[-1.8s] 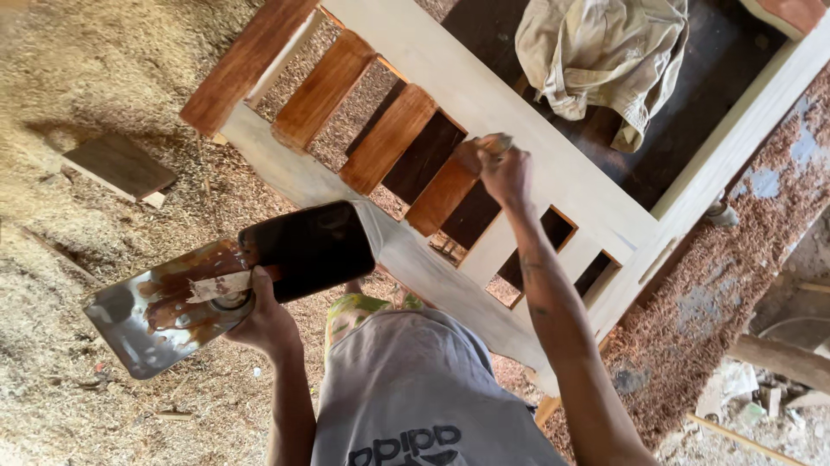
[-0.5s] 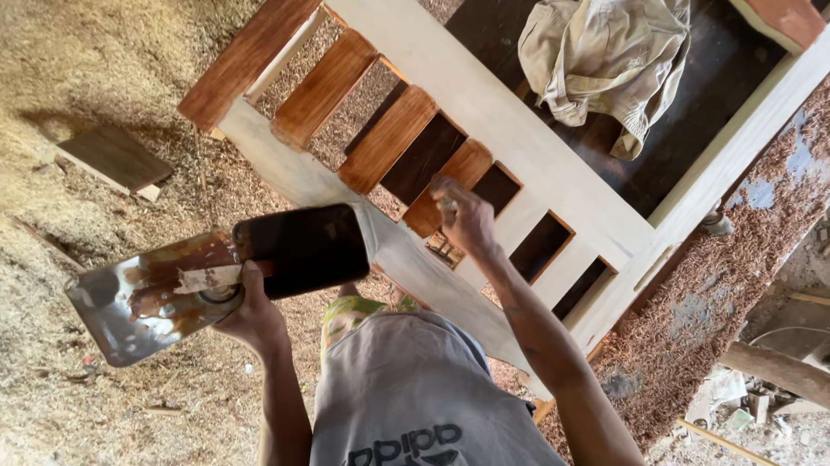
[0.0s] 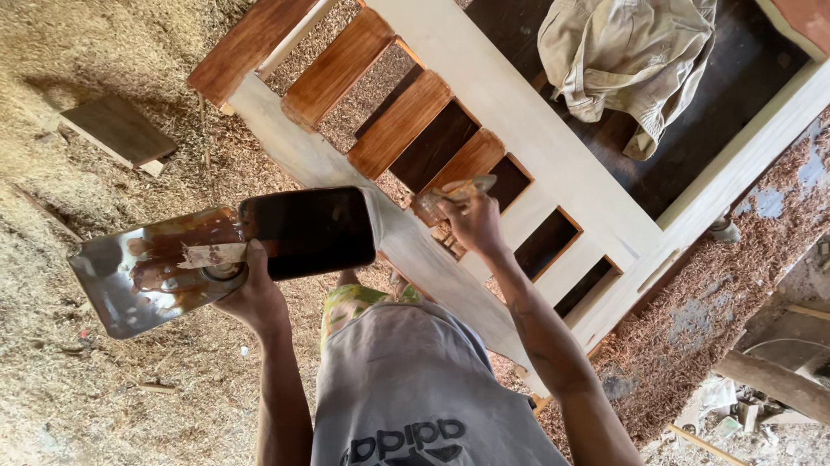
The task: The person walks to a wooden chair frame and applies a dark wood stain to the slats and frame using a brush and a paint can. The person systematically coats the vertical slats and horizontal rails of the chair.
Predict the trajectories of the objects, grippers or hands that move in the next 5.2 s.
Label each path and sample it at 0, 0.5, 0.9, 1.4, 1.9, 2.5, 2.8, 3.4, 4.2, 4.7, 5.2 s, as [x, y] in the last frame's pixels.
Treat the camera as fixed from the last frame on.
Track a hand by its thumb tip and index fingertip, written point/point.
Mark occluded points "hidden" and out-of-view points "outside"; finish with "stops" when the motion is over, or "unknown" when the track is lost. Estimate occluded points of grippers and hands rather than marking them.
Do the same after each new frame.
rectangular metal stain can with cut-open lid: [246, 251] [246, 254] [245, 253] [246, 251] [244, 252] [242, 243] [248, 245] [282, 281] [279, 310] [320, 299] [288, 281]
wooden-handled paintbrush: [451, 195] [442, 199] [435, 205] [439, 212] [451, 185] [491, 135] [470, 168] [312, 274] [375, 315] [555, 271] [516, 247]
left hand: [252, 246]/[203, 249] [254, 247]/[200, 250] [251, 247]/[183, 258] [250, 247]/[185, 252] [249, 247]/[204, 249] [248, 243]/[203, 243] [255, 242]/[215, 238] [286, 283]/[251, 268] [283, 307]/[254, 296] [329, 291]/[255, 299] [300, 282]/[229, 291]
right hand: [442, 204]/[444, 193] [437, 205]/[439, 193] [435, 207]/[435, 198] [439, 212]/[438, 204] [452, 191]/[452, 181] [489, 144]/[480, 137] [472, 167]/[464, 162] [307, 285]/[314, 275] [365, 326]/[367, 307] [548, 272]/[551, 260] [509, 259]/[513, 248]

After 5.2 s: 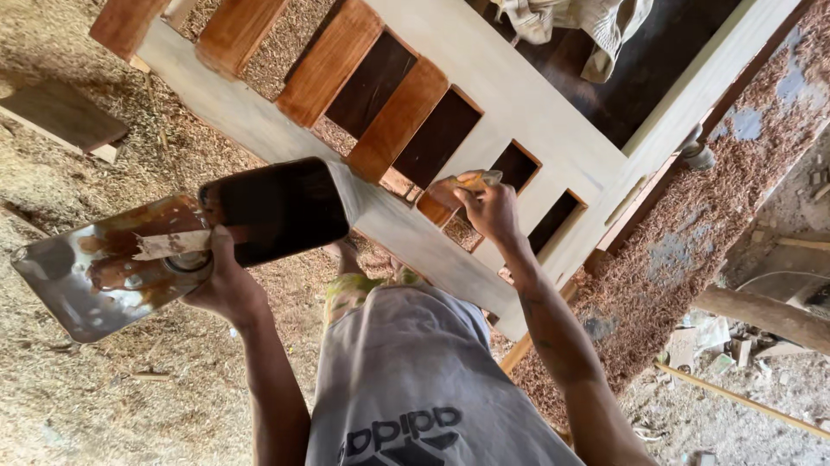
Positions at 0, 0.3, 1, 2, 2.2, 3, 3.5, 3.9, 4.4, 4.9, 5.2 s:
wooden-handled paintbrush: [462, 185] [453, 194] [449, 209] [454, 197] [465, 186] [480, 153] [472, 163] [449, 222] [520, 239] [511, 257] [548, 224]
left hand: [220, 235]/[145, 251] [217, 235]/[179, 237] [214, 233]/[171, 242] [215, 232]/[171, 246] [213, 232]/[167, 240] [213, 229]/[168, 233] [216, 235]/[173, 242] [211, 233]/[166, 242] [209, 233]/[160, 249] [212, 228]/[163, 232] [223, 236]/[156, 239]
right hand: [455, 198]/[458, 186] [453, 194]/[455, 184] [449, 206]/[450, 197] [450, 199]/[445, 194] [460, 187]/[455, 182] [486, 146]/[476, 142] [471, 174]/[463, 168] [448, 226]/[442, 218] [521, 236]/[520, 233] [511, 257]/[506, 248] [532, 229]/[529, 224]

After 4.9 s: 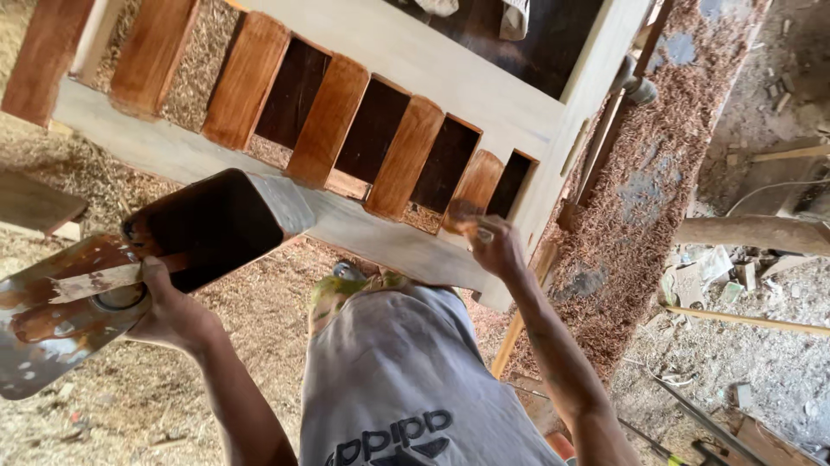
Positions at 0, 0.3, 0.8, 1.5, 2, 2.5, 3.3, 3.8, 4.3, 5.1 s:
rectangular metal stain can with cut-open lid: [149, 265] [154, 265] [226, 292] [264, 282] [258, 286] [259, 286] [262, 291] [259, 286] stops
wooden-handled paintbrush: [472, 224] [498, 182] [456, 238] [472, 211] [499, 146] [512, 161] [507, 152] [496, 167] [518, 174] [465, 242]
left hand: [151, 261]/[105, 278] [163, 266]/[96, 285] [236, 285]/[184, 291] [275, 273]/[225, 284] [269, 279]/[220, 295] [269, 277]/[217, 301] [273, 280]/[214, 303] [269, 276]/[219, 295] [269, 278]/[221, 287] [274, 276]/[223, 294]
right hand: [472, 224]/[465, 216] [484, 192]/[481, 187] [456, 243]/[451, 239] [474, 217]/[474, 208] [499, 147]/[498, 144] [502, 163]/[494, 163] [502, 157]/[492, 157] [495, 169]/[492, 166] [511, 169]/[508, 167] [470, 251]/[460, 245]

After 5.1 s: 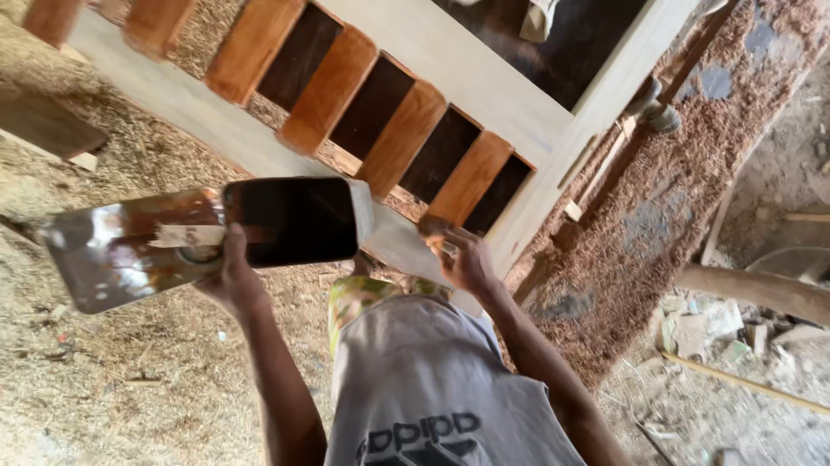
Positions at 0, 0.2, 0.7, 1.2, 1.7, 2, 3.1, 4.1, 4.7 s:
rectangular metal stain can with cut-open lid: [223, 236] [228, 232] [238, 260] [148, 279] [21, 240] outside outside outside outside
wooden-handled paintbrush: [440, 238] [465, 228] [288, 277] [184, 261] [77, 231] [81, 158] [304, 196] [113, 88] [265, 194]
left hand: [233, 230]/[183, 239] [235, 227]/[200, 224] [240, 255]/[216, 247] [154, 288]/[143, 273] [21, 236]/outside outside outside outside outside
right hand: [443, 249]/[434, 240] [458, 228]/[459, 220] [280, 287]/[267, 274] [176, 261]/[177, 250] [66, 240]/[67, 228] [93, 164]/[103, 153] [305, 205]/[305, 196] [111, 96]/[109, 75] [254, 184]/[259, 188]

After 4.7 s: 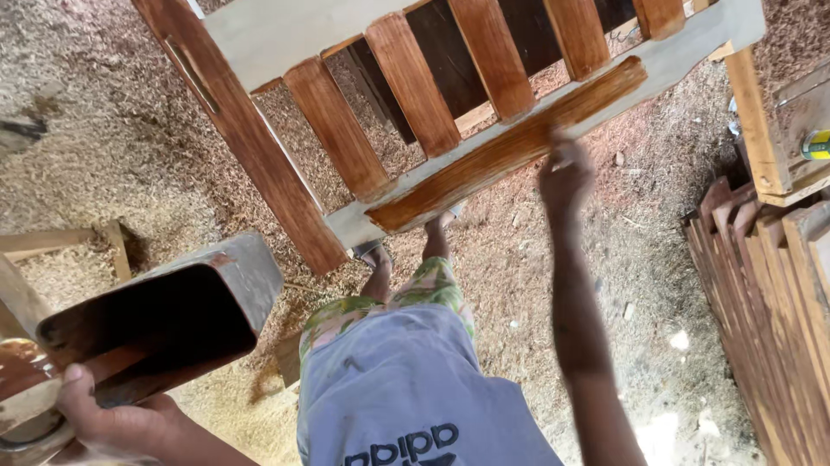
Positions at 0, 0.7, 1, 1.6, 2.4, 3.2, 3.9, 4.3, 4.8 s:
rectangular metal stain can with cut-open lid: [130, 343] [131, 318] [143, 289] [103, 366] [63, 379] [78, 395] [98, 408] [111, 389] [134, 396]
wooden-handled paintbrush: [558, 149] [618, 126] [411, 233] [436, 183] [409, 192] [387, 217] [381, 233] [337, 219] [356, 235]
left hand: [79, 373]/[51, 369] [54, 343]/[55, 331] [73, 324]/[61, 314] [72, 393]/[37, 384] [48, 398]/outside [75, 402]/[12, 413] [90, 400]/[21, 421] [107, 387]/[35, 413] [128, 388]/[68, 409]
right hand: [547, 152]/[539, 157] [603, 125]/[593, 123] [426, 228]/[415, 224] [442, 189]/[435, 180] [408, 187]/[399, 189] [390, 209]/[391, 199] [362, 225]/[363, 218] [340, 225]/[342, 218] [356, 230]/[358, 228]

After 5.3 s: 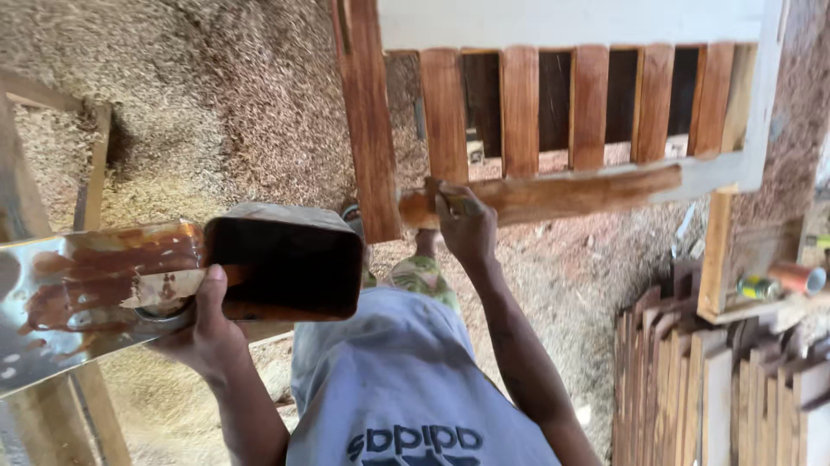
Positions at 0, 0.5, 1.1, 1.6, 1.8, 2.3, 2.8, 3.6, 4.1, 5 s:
rectangular metal stain can with cut-open lid: [205, 282] [211, 283] [219, 278] [227, 280] [223, 278] [203, 276] [219, 261] [200, 275] [217, 261] [379, 247]
wooden-handled paintbrush: [446, 199] [456, 209] [432, 209] [451, 211] [446, 212] [423, 231] [449, 219] [526, 182] [419, 227] [414, 233]
left hand: [205, 269]/[127, 269] [211, 267]/[135, 267] [218, 271]/[150, 268] [227, 266]/[167, 260] [225, 265]/[153, 262] [216, 270]/[137, 263] [235, 260]/[152, 246] [219, 275]/[134, 269] [231, 258]/[147, 247] [391, 238]/[382, 231]
right hand: [438, 193]/[441, 186] [444, 201]/[445, 194] [427, 209]/[431, 201] [432, 208]/[435, 203] [455, 212]/[461, 199] [435, 235]/[429, 235] [454, 221]/[450, 213] [531, 177]/[530, 179] [435, 229]/[429, 226] [415, 232]/[412, 221]

